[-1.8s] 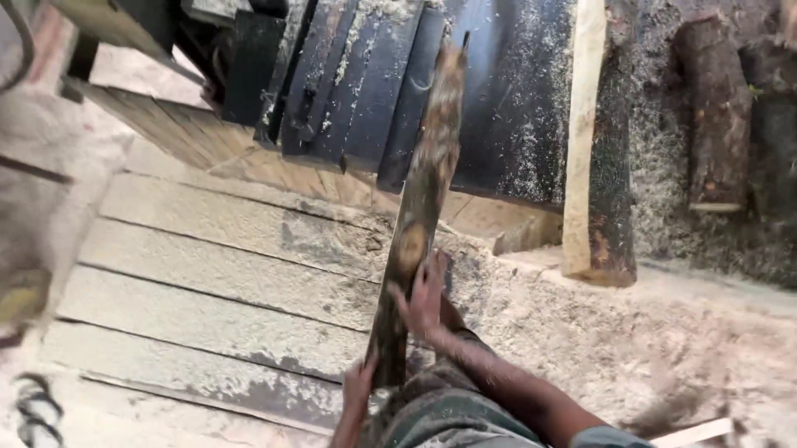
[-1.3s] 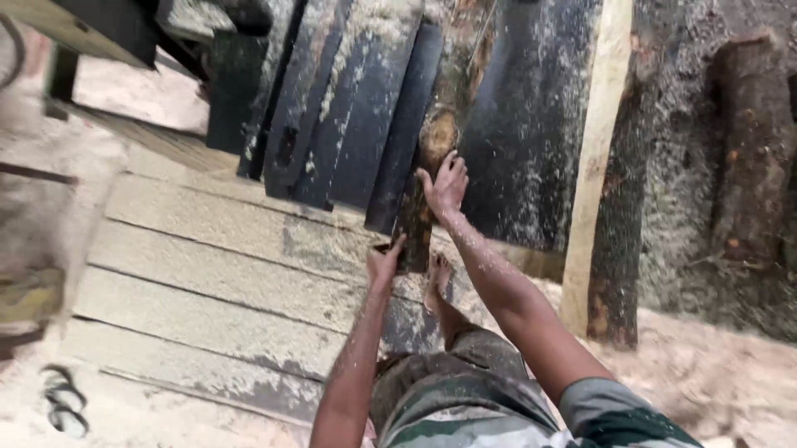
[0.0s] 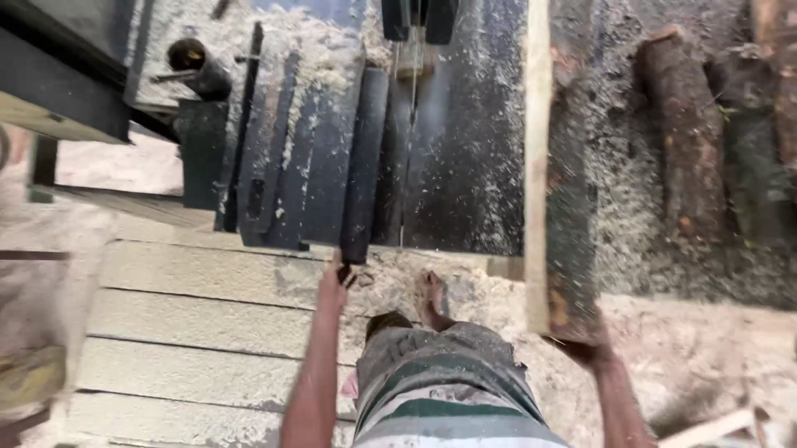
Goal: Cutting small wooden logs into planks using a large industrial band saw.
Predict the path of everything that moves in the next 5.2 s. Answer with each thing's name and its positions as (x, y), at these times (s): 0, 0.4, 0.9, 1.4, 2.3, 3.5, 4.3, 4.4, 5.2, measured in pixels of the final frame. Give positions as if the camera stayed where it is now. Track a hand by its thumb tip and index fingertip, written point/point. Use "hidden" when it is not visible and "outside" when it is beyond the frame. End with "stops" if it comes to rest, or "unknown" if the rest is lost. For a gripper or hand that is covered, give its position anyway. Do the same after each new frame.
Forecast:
thick half-sawn log with dark bark: (560, 162) (500, 157) (483, 186) (436, 213) (379, 214) (379, 44) (389, 60) (389, 65) outside
dark metal spacer bar: (365, 164) (357, 159) (351, 131) (349, 104) stops
left hand: (339, 250)/(349, 256) (363, 250)/(343, 245) (364, 212)/(322, 224) (364, 309)/(383, 303) (342, 324)/(362, 333) (361, 122)/(347, 109) (351, 129)/(360, 101) (349, 121)/(360, 93) (337, 158)/(318, 143)
right hand: (591, 288)/(560, 292) (504, 291)/(455, 300) (499, 300)/(485, 308) (432, 316)/(419, 299) (403, 321)/(397, 311) (374, 118)/(421, 108) (386, 128)/(391, 112) (418, 125)/(419, 127) (473, 190)/(480, 166)

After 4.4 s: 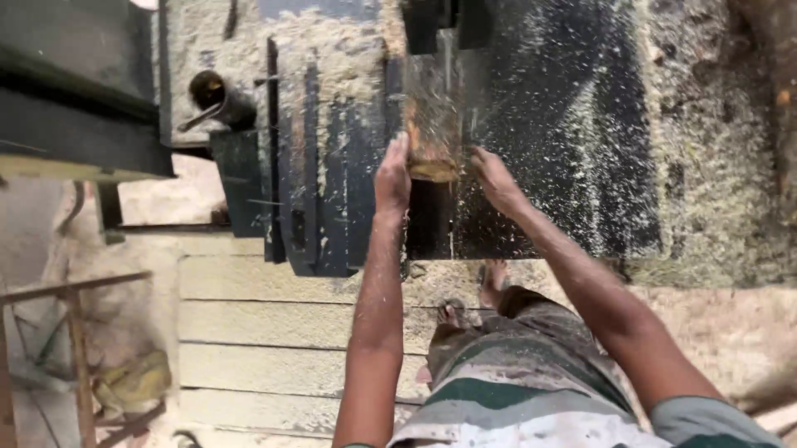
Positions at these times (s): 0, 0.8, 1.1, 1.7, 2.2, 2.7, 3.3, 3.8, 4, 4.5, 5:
thick half-sawn log with dark bark: (432, 93) outside hidden hidden hidden hidden hidden hidden hidden hidden hidden
thin bark-covered slab: hidden outside outside (566, 197) (517, 416) outside outside (454, 408) (446, 344) (431, 191) (437, 109)
left hand: (396, 157)/(404, 128) (389, 203)/(367, 186) (391, 214)/(372, 188) (463, 270)/(455, 253) (495, 408)/(485, 382) outside/(606, 432) (569, 351)/(550, 340) (472, 417)/(455, 379) (464, 396)/(448, 359) (457, 298)/(441, 285) (454, 218)/(432, 205)
right hand: (470, 157)/(469, 150) (533, 213)/(540, 186) (551, 191)/(550, 181) (524, 253)/(553, 231) (500, 363)/(504, 346) outside outside (465, 416)/(494, 381) (460, 387)/(490, 354) (454, 278)/(484, 249) (461, 201)/(483, 181)

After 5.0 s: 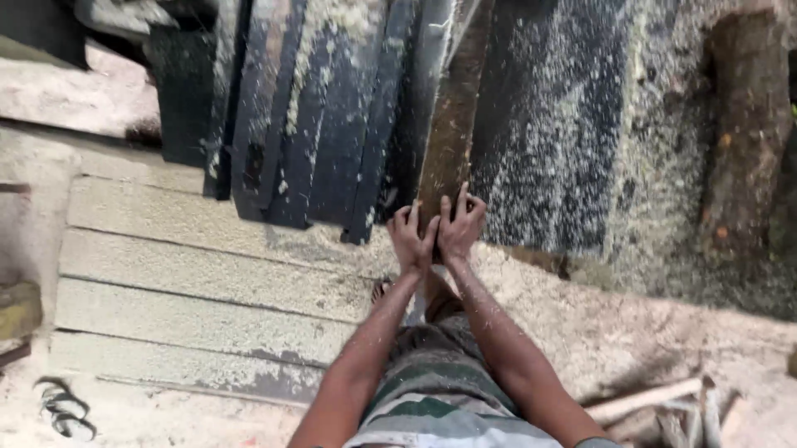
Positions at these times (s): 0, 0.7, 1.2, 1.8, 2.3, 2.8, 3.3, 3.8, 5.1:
thin bark-covered slab: (455, 106) (463, 54) (468, 73) (474, 98) (462, 146) (385, 254) (420, 88) (426, 44) hidden
dark metal spacer bar: (381, 122) (381, 122) (384, 134) (370, 120) (370, 120) (370, 120) (370, 120) (370, 120) (269, 201)
left hand: (437, 217)/(415, 200) (378, 258)/(376, 257) (337, 256)/(369, 251) (371, 282)/(380, 279) (366, 334)/(371, 328) (355, 385)/(354, 397) (378, 211)/(383, 220) (357, 281)/(360, 283) (278, 313)/(250, 315)
right hand: (444, 200)/(466, 183) (473, 66)/(488, 51) (382, 188)/(396, 171) (365, 187)/(393, 164) (419, 250)/(456, 233) (362, 337)/(392, 301) (397, 238)/(415, 199) (421, 120)/(436, 100) (316, 92)/(351, 66)

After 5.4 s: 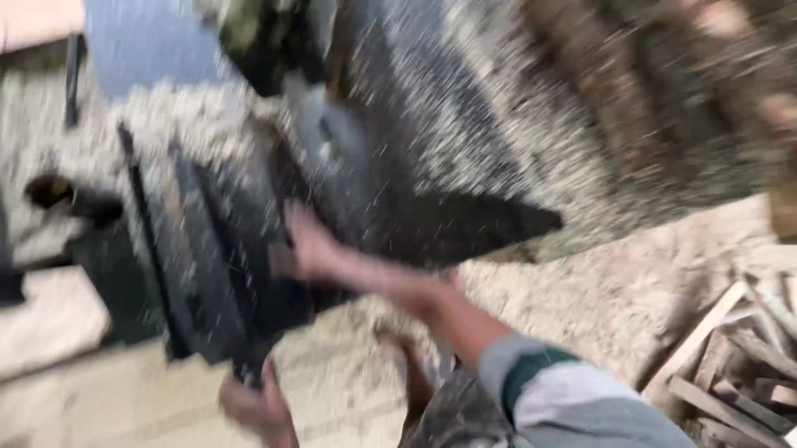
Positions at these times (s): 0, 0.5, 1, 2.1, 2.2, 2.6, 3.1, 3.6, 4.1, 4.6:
dark metal spacer bar: (230, 280) (211, 258) stops
short brown log: (604, 81) (604, 81) outside (428, 212) (425, 211) (368, 270) (359, 287) (354, 223) (347, 181) (330, 147)
right hand: (271, 255)/(288, 204) (551, 121)/(562, 124) (548, 80)/(585, 64) (442, 247)/(476, 220) (456, 235)/(479, 227) (424, 285)/(437, 252) (415, 344)/(427, 288) (413, 306)/(419, 244) (407, 276)/(411, 218) (389, 224)/(390, 185)

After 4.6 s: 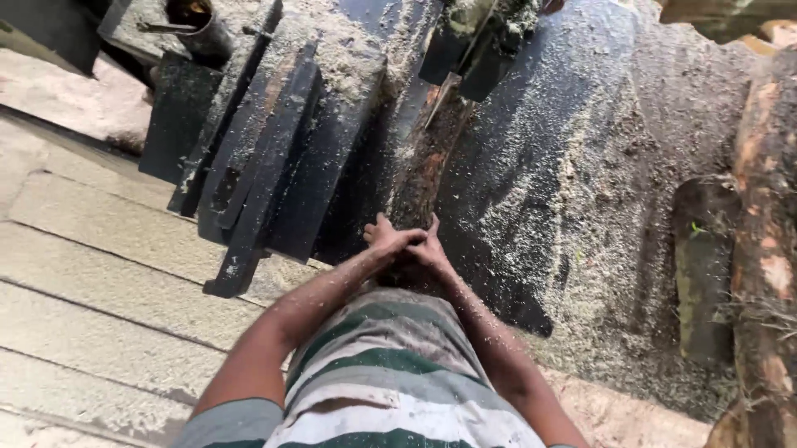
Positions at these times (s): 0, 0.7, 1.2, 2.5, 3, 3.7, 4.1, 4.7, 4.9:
short brown log: (421, 162) (421, 148) (422, 111) (432, 139) (427, 230) (371, 282) (378, 265) (406, 195) (407, 187)
left hand: (424, 234)/(377, 212) (431, 213)/(387, 215) (438, 173)/(395, 185) (337, 337)/(332, 335) (397, 331)/(384, 303) (355, 382)/(342, 341) (363, 366)/(337, 309) (399, 269)/(368, 218) (402, 266)/(367, 214)
right hand: (404, 245)/(427, 216) (434, 208)/(426, 209) (439, 173)/(435, 177) (563, 301)/(584, 313) (403, 312)/(419, 290) (356, 337)/(394, 317) (360, 320)/(396, 308) (393, 224)/(424, 220) (402, 222)/(429, 219)

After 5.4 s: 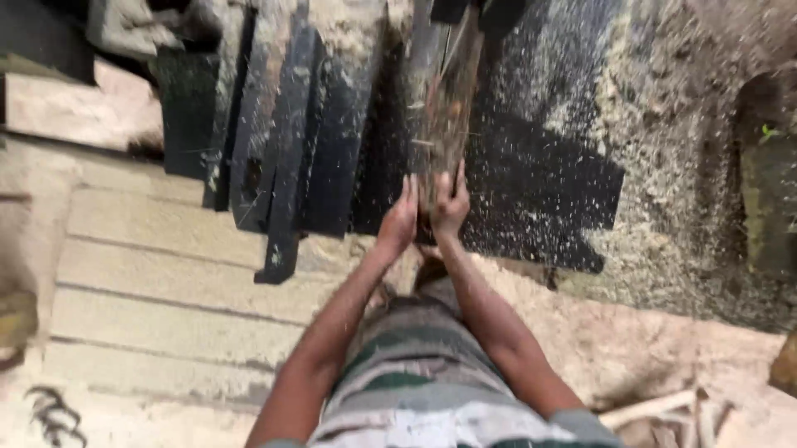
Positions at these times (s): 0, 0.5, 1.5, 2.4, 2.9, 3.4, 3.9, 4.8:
dark metal spacer bar: (293, 156) (293, 156) (372, 219) (375, 127) stops
short brown log: (446, 112) (446, 89) hidden (470, 150) (410, 176) (424, 80) (416, 65) outside
left hand: (403, 214)/(410, 178) (416, 166)/(417, 128) (367, 300)/(344, 290) (388, 317)/(372, 290) (374, 290)/(373, 266) (394, 194)/(391, 170) (388, 135)/(388, 112) unknown
right hand: (445, 178)/(465, 162) (456, 124)/(471, 114) (367, 240)/(381, 232) (439, 205)/(495, 176) (375, 217)/(428, 199) (396, 151)/(443, 130) (406, 148)/(413, 135) (684, 394)/(661, 389)

